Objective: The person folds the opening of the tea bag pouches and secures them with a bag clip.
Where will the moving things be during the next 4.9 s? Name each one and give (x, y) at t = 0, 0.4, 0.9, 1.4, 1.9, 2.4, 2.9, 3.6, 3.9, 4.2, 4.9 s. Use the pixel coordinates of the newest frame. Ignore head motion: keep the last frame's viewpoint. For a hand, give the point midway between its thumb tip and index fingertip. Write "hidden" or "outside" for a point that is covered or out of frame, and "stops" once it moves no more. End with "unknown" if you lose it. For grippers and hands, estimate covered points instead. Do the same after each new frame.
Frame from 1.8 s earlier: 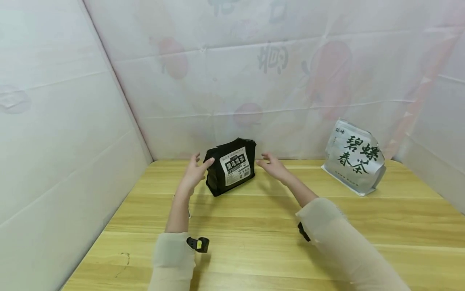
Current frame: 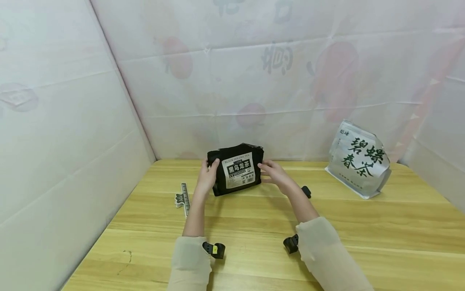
black oolong tea pouch: (236, 169) (237, 170) (237, 171) (238, 172) (238, 172) (239, 173) (239, 174) (239, 175) (240, 176) stops
right hand: (268, 163) (270, 165) (271, 168) (270, 170) (270, 172) stops

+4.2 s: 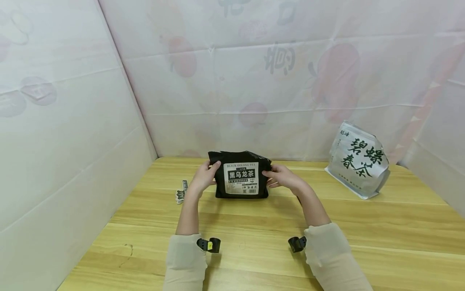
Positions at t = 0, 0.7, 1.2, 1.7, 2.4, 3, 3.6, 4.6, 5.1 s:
left hand: (223, 161) (221, 162) (222, 162) (217, 157) (240, 153) (261, 150) (262, 156) stops
right hand: (272, 171) (271, 173) (271, 173) (277, 177) (283, 156) (271, 152) (268, 157) (267, 163) (267, 163)

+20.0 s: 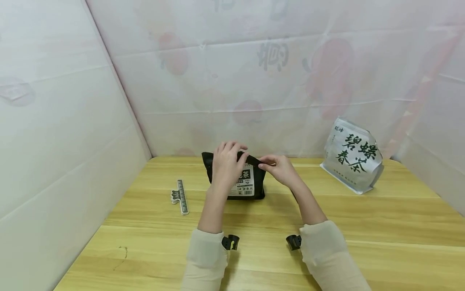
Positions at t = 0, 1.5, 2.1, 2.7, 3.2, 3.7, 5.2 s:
left hand: (254, 152) (178, 147) (176, 166) (180, 176) (177, 185) (180, 197) (176, 188)

